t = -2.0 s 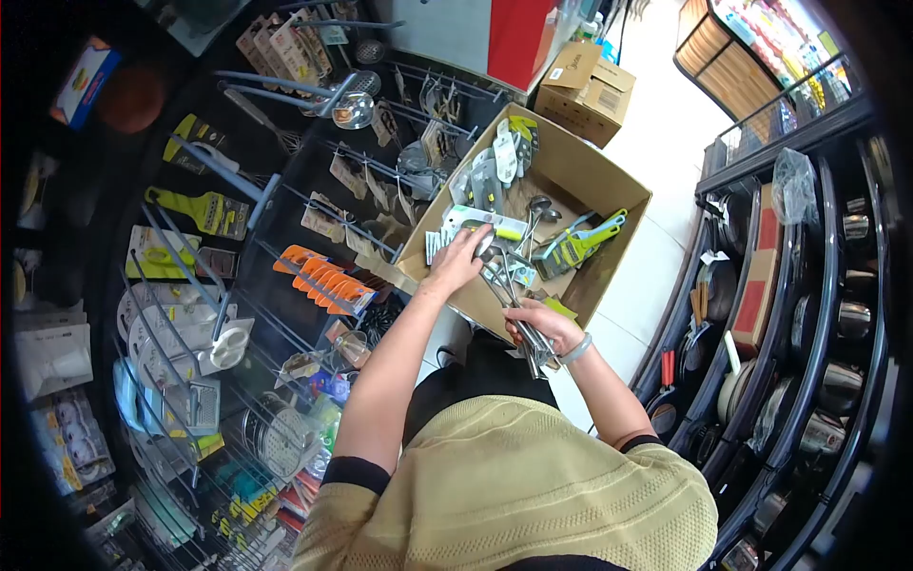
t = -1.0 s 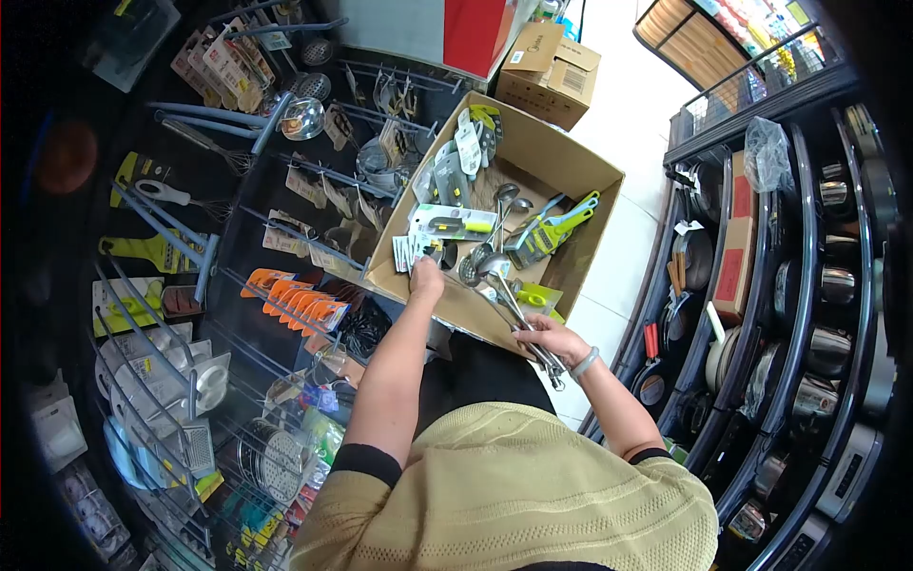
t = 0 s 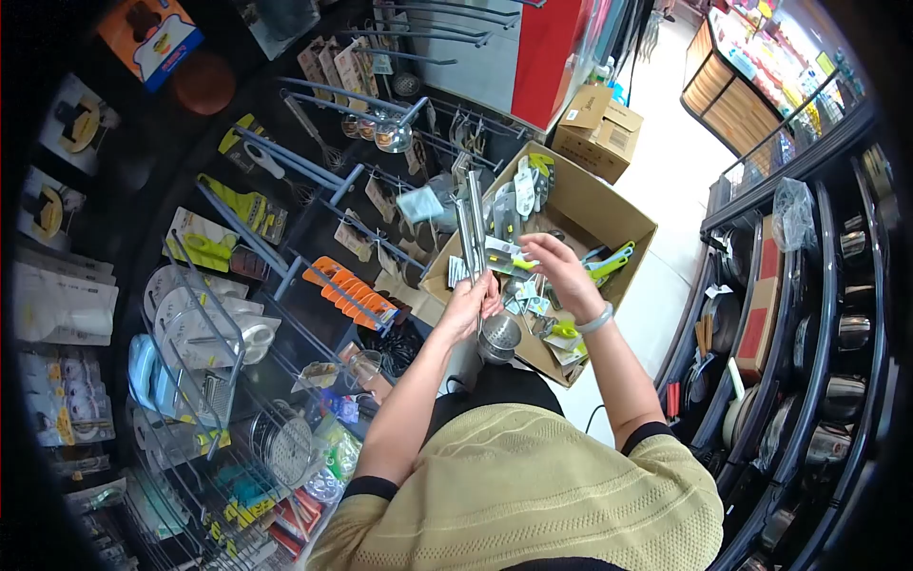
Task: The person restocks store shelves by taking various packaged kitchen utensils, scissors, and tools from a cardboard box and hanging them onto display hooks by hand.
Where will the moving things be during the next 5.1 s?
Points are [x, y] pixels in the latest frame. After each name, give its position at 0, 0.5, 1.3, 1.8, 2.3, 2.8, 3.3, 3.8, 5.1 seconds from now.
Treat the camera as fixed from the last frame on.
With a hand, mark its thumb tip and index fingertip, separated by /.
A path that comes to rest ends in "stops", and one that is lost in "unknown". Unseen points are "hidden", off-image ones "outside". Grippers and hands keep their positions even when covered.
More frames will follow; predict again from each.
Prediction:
steel slotted ladle with tag: [479, 260] [471, 258] [470, 195] [495, 167] [525, 88] [516, 89] [472, 64] [419, 52] hidden
steel slotted ladle: [474, 264] [454, 274] [391, 303] [393, 316] [402, 318] [403, 312] [402, 308] [399, 316] [530, 133]
steel ladle: [468, 268] [447, 278] [384, 307] [385, 321] [395, 322] [398, 316] [397, 313] [395, 320] [414, 280]
left hand: [487, 270]/[490, 296] [465, 276]/[477, 304] [394, 305]/[421, 309] [398, 319]/[412, 325] [409, 321]/[422, 326] [410, 314]/[424, 319] [409, 313]/[422, 317] [406, 315]/[418, 314] [420, 264]/[443, 263]
right hand: [532, 247]/[521, 242] [464, 248]/[460, 238] [455, 188]/[462, 161] [486, 151]/[490, 128] [518, 64]/[529, 49] [508, 67]/[517, 55] [468, 52]/[475, 44] [409, 38]/[416, 31] [520, 104]/[523, 88]

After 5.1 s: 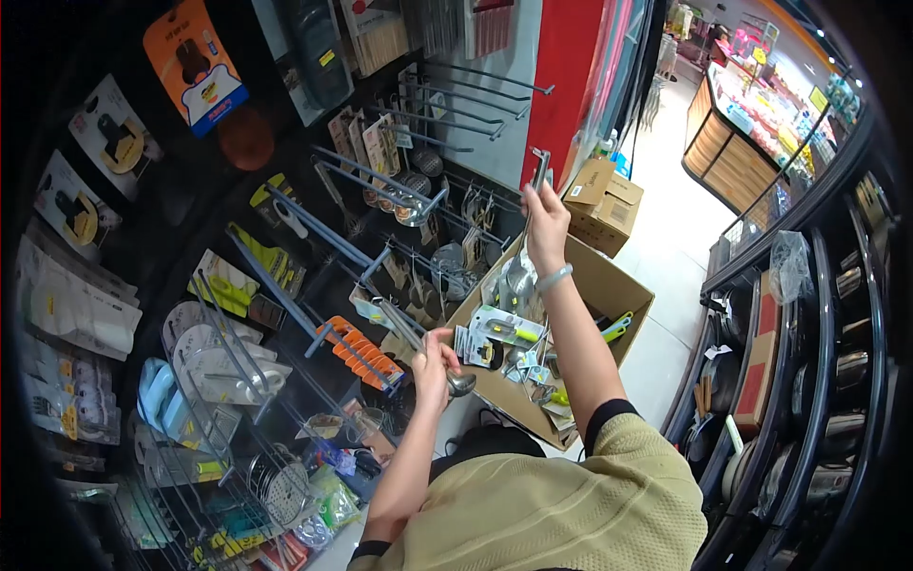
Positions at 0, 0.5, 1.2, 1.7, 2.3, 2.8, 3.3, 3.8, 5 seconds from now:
steel slotted ladle: [535, 217] [523, 162] [492, 149] [450, 132] hidden hidden hidden hidden hidden
steel ladle: [424, 347] [423, 355] [426, 353] [419, 364] [435, 330] [505, 308] [493, 302] [525, 189] [458, 132]
left hand: [431, 333]/[451, 333] [431, 341]/[450, 343] [430, 337]/[448, 340] [418, 342]/[437, 345] [453, 328]/[459, 350] [474, 305]/[472, 297] [477, 256]/[469, 243] [461, 315]/[460, 305] [432, 343]/[435, 341]
right hand: [527, 190]/[530, 174] [520, 130]/[523, 121] [483, 129]/[486, 123] [437, 113]/[444, 102] [453, 246]/[443, 249] [496, 282]/[493, 269] [473, 284]/[474, 269] [519, 155]/[522, 151] [451, 103]/[457, 101]

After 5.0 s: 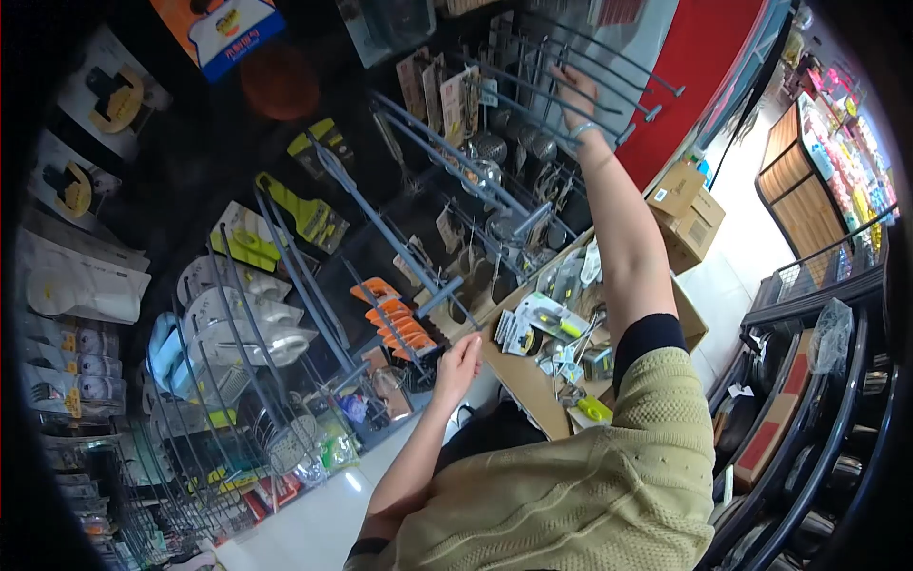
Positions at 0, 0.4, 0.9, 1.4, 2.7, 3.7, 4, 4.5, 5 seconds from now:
steel slotted ladle with tag: hidden hidden [559, 380] [551, 378] [560, 337] [609, 212] [610, 188] [565, 169] [512, 121]
left hand: [477, 341]/[480, 336] [483, 355]/[488, 354] [514, 390]/[508, 380] [520, 400]/[517, 385] [556, 346]/[562, 334] [519, 359]/[528, 361] [508, 354]/[517, 357] [504, 352]/[515, 356] [483, 356]/[491, 358]
right hand: [551, 68]/[557, 66] [606, 165]/[597, 164] [564, 350]/[566, 351] [542, 379]/[539, 381] [587, 334]/[587, 323] [609, 204]/[611, 184] [609, 176]/[616, 160] [568, 150]/[568, 144] [504, 101]/[509, 98]

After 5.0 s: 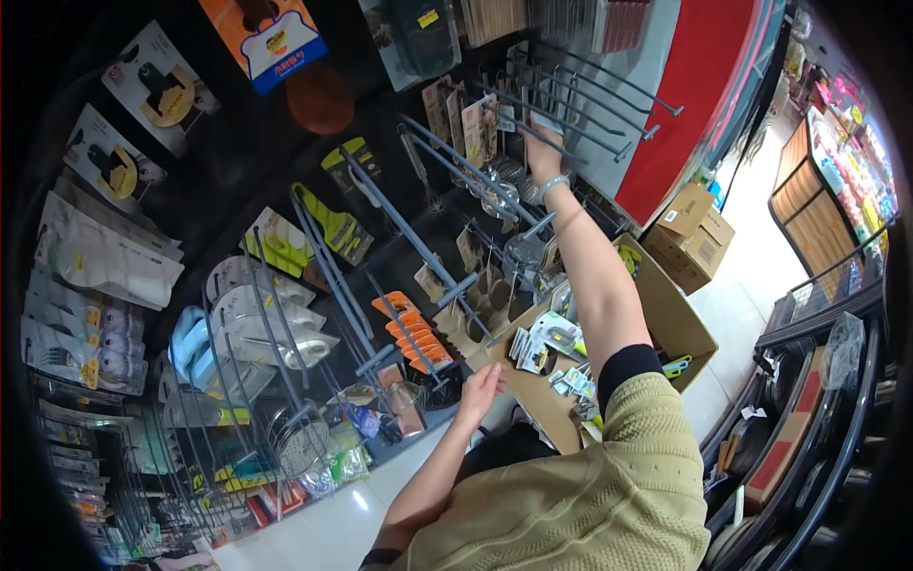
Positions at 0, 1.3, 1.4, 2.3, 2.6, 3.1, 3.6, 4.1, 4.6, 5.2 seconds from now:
steel slotted ladle with tag: [528, 146] [506, 147] [506, 147] [506, 147] [506, 147] hidden hidden hidden hidden hidden
steel slotted ladle: [603, 349] [603, 349] [603, 349] [605, 349] [605, 352] [623, 362] [589, 402] [576, 346] [614, 339] [655, 196]
steel slotted ladle with tag: hidden hidden hidden [605, 359] [606, 357] [623, 367] [585, 403] [559, 361] [528, 348] [517, 363]
steel slotted ladle: hidden hidden hidden [602, 351] [602, 354] [618, 363] [582, 404] [553, 362] [520, 354] [511, 366]
left hand: [497, 367]/[504, 370] [526, 396]/[523, 390] [527, 396]/[524, 390] [528, 398]/[528, 392] [528, 398]/[528, 393] [528, 402]/[530, 393] [570, 381]/[589, 369] [571, 383]/[571, 396] [544, 362]/[551, 376] [524, 373]/[518, 398]
right hand: [520, 126]/[525, 123] [576, 380]/[584, 364] [575, 378]/[585, 363] [582, 361]/[587, 364] [593, 357]/[598, 349] [620, 351]/[624, 349] [599, 401]/[590, 398] [593, 351]/[585, 333] [618, 327]/[615, 305] [653, 184]/[669, 170]

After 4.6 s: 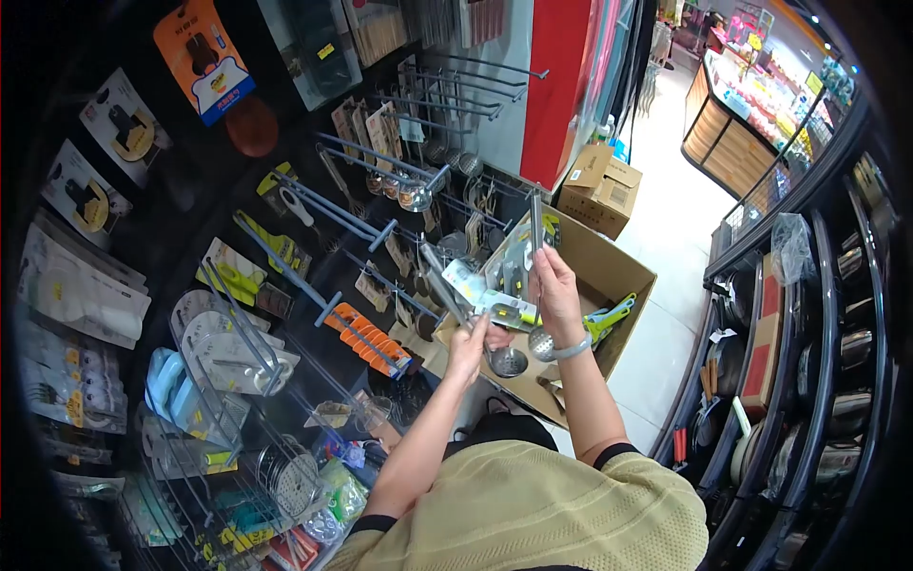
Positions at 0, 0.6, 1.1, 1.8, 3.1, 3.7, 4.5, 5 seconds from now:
steel slotted ladle: [539, 271] [545, 151] [520, 141] [476, 134] hidden hidden hidden hidden
steel slotted ladle with tag: [468, 307] [462, 325] [460, 324] [441, 321] [500, 271] [514, 173] [450, 142] [433, 136]
steel slotted ladle: [462, 314] [458, 329] [456, 327] [439, 326] [451, 310] [445, 332] [439, 335] [425, 330]
left hand: [486, 315]/[497, 327] [472, 332]/[474, 356] [472, 331]/[472, 356] [456, 334]/[458, 356] [462, 305]/[480, 311] [450, 319]/[467, 326] [446, 326]/[464, 334] [433, 321]/[450, 331]
right hand: [537, 256]/[529, 241] [539, 139]/[550, 125] [514, 131]/[520, 123] [470, 115]/[472, 105] [507, 227]/[496, 224] [501, 134]/[504, 114] [438, 112]/[442, 99] [429, 114]/[441, 94]

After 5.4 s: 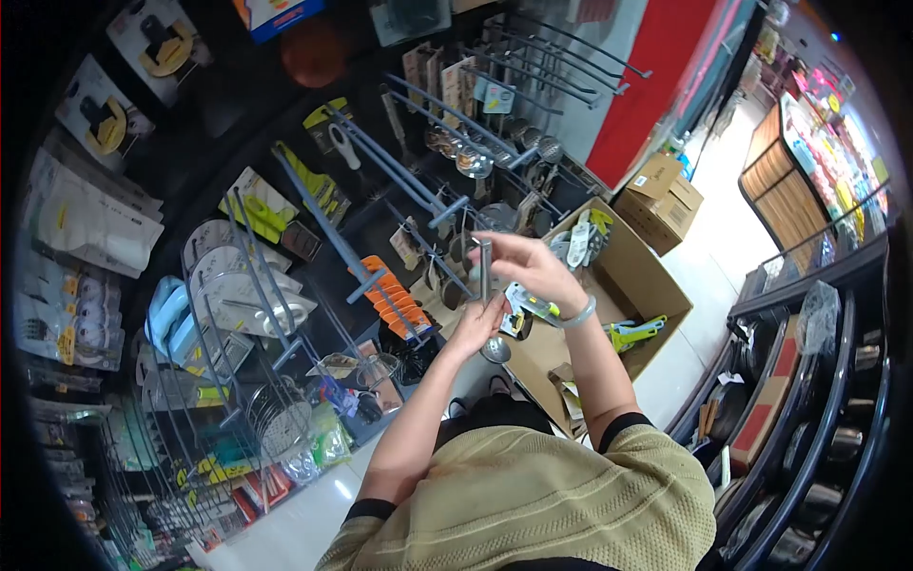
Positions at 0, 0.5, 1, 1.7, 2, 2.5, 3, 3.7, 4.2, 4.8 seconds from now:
steel slotted ladle: [486, 297] [575, 207] [571, 159] [534, 117] hidden hidden hidden hidden hidden hidden
packaged peeler with green and black handle: [543, 301] [543, 301] [543, 301] [543, 301] [543, 301] [536, 297] [525, 297] [555, 288] [362, 419] [228, 467]
left hand: [499, 295]/[507, 313] [515, 305]/[520, 305] [493, 311]/[505, 316] [484, 307]/[494, 313] [484, 327]/[488, 328] [507, 357]/[501, 346] [509, 361]/[502, 353] [522, 339]/[511, 315] [301, 434]/[310, 428] [183, 487]/[185, 478]
right hand: [493, 264]/[478, 245] [585, 168]/[603, 144] [572, 115]/[589, 97] [522, 82]/[531, 72] [554, 116]/[565, 102] [548, 303]/[547, 301] [534, 284]/[535, 287] [594, 290]/[589, 292] [393, 460]/[374, 448] [349, 521]/[338, 511]

